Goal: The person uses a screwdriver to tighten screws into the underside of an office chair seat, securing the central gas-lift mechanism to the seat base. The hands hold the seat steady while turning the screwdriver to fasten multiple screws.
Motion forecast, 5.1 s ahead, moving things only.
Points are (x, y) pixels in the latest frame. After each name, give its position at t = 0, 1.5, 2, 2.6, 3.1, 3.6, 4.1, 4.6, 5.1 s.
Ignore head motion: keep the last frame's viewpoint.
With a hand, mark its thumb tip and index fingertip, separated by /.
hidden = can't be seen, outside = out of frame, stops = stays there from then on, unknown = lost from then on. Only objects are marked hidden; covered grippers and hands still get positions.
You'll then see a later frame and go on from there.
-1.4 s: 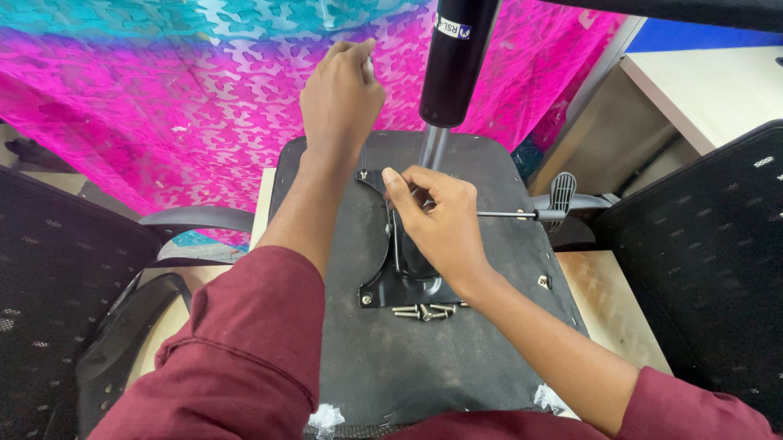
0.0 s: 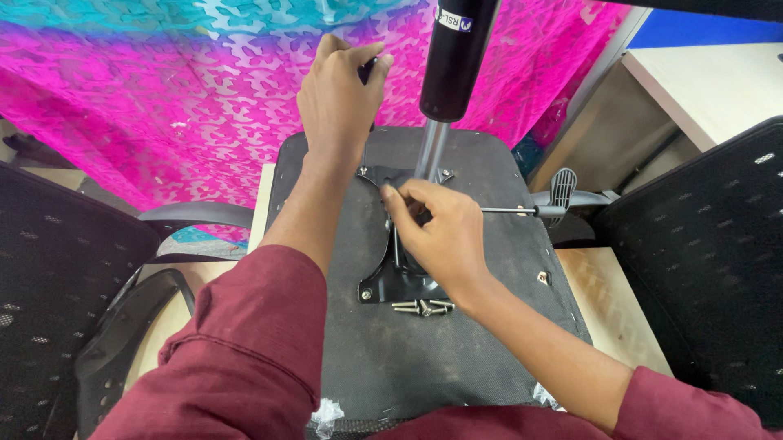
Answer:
left hand: (383, 61)/(373, 49) (384, 59)/(371, 48) (381, 60)/(378, 45) (382, 60)/(375, 48) (393, 62)/(385, 54) (379, 57)/(378, 30) (364, 54)/(367, 39) (379, 74)/(370, 61) (370, 59)/(368, 40)
right hand: (388, 194)/(402, 210) (402, 145)/(410, 146) (398, 149)/(417, 156) (399, 150)/(417, 159) (398, 151)/(421, 160) stops

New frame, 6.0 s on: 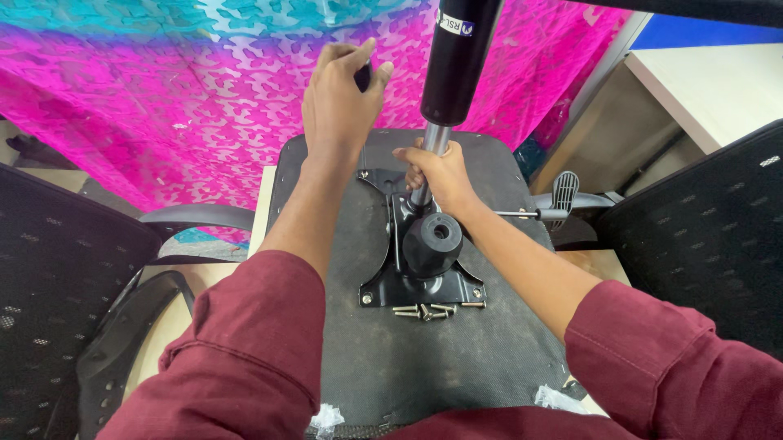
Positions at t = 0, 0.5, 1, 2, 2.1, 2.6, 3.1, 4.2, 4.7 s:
left hand: (383, 70)/(369, 45) (382, 68)/(373, 57) (369, 55)/(363, 34) (379, 70)/(367, 56) (368, 64)/(362, 49) (361, 58)/(360, 44) (377, 63)/(371, 49) (379, 65)/(368, 46) (371, 61)/(372, 41)

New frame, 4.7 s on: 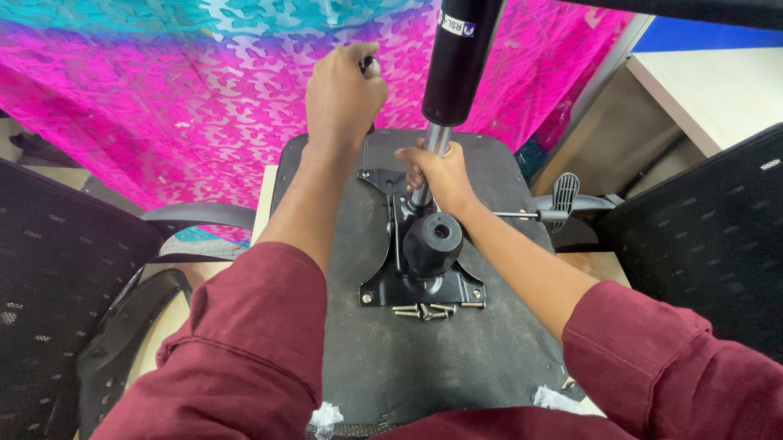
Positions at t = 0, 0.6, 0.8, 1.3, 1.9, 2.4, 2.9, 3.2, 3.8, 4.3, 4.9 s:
left hand: (373, 60)/(374, 40) (377, 67)/(369, 50) (369, 58)/(363, 35) (373, 61)/(372, 39) (377, 63)/(377, 58) (371, 61)/(372, 42) (381, 69)/(372, 53) (372, 63)/(372, 43) (385, 68)/(376, 55) (381, 65)/(378, 51) (388, 68)/(373, 53)

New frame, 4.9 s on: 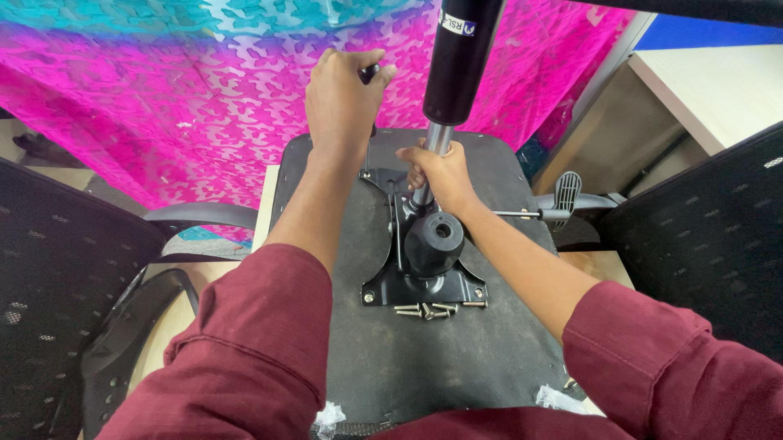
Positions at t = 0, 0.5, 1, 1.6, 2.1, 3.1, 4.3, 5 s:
black-handled screwdriver: (367, 76) (372, 77) (380, 79) (373, 79) (360, 77) (518, 228) (694, 260) (713, 295)
left hand: (389, 72)/(374, 57) (386, 74)/(374, 57) (382, 76)/(391, 56) (384, 76)/(380, 55) (356, 56)/(361, 32) (445, 244)/(431, 224) (600, 362)/(593, 347) (598, 370)/(600, 359)
right hand: (403, 153)/(421, 160) (404, 153)/(424, 160) (405, 153)/(423, 159) (404, 153)/(426, 160) (412, 145)/(420, 138) (504, 233)/(537, 156) (704, 239)/(769, 210) (744, 268)/(731, 275)

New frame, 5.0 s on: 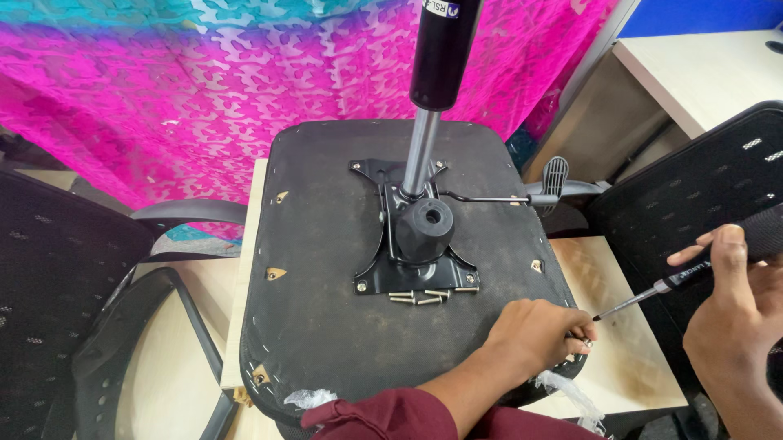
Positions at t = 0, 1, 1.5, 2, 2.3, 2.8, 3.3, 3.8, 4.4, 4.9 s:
black-handled screwdriver: (697, 271) (697, 296) (688, 305) (688, 302) (688, 299) (687, 303) (681, 305) (677, 311) (677, 304) (677, 314)
left hand: (589, 351)/(591, 340) (584, 362)/(588, 350) (593, 368)/(587, 350) (590, 365)/(591, 349) (590, 365)/(591, 346) (596, 363)/(594, 351) (591, 364)/(594, 353) stops
right hand: (727, 243)/(715, 250) (717, 266)/(759, 234) (701, 277)/(758, 245) (695, 275)/(760, 250) (690, 272)/(758, 250) (693, 274)/(761, 255) (703, 278)/(740, 257) (702, 284)/(727, 271) (727, 271)/(727, 248) (702, 263)/(725, 257)

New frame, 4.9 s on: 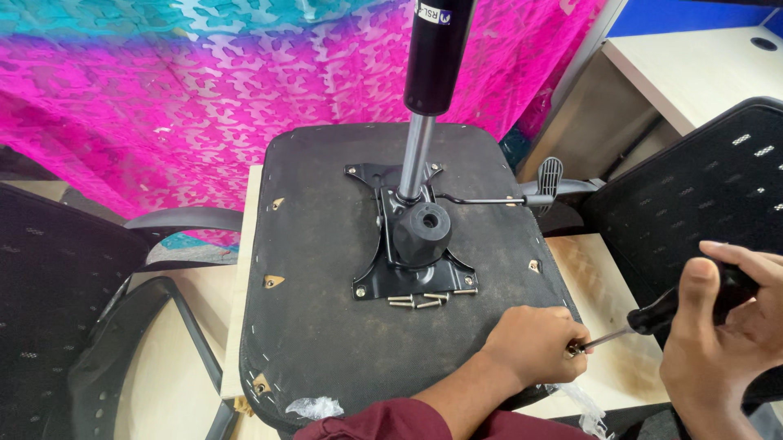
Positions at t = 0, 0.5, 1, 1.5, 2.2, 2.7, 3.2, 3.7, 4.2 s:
black-handled screwdriver: (667, 309) (672, 304) (670, 312) (666, 303) (665, 299) (669, 304) (660, 299) (650, 291) (648, 302)
left hand: (581, 357)/(584, 352) (581, 359)/(583, 352) (581, 359)/(586, 353) (581, 360)/(585, 353) (580, 358)/(585, 353) (652, 336)/(610, 279) (659, 332)/(652, 284) (657, 330)/(635, 276) (657, 331)/(631, 289)
right hand: (690, 259)/(712, 253) (738, 276)/(720, 250) (707, 266)/(713, 255) (733, 268)/(713, 244) (717, 265)/(720, 246) (693, 254)/(705, 250) (707, 263)/(685, 244) (677, 258)/(680, 240) (664, 254)/(682, 250)

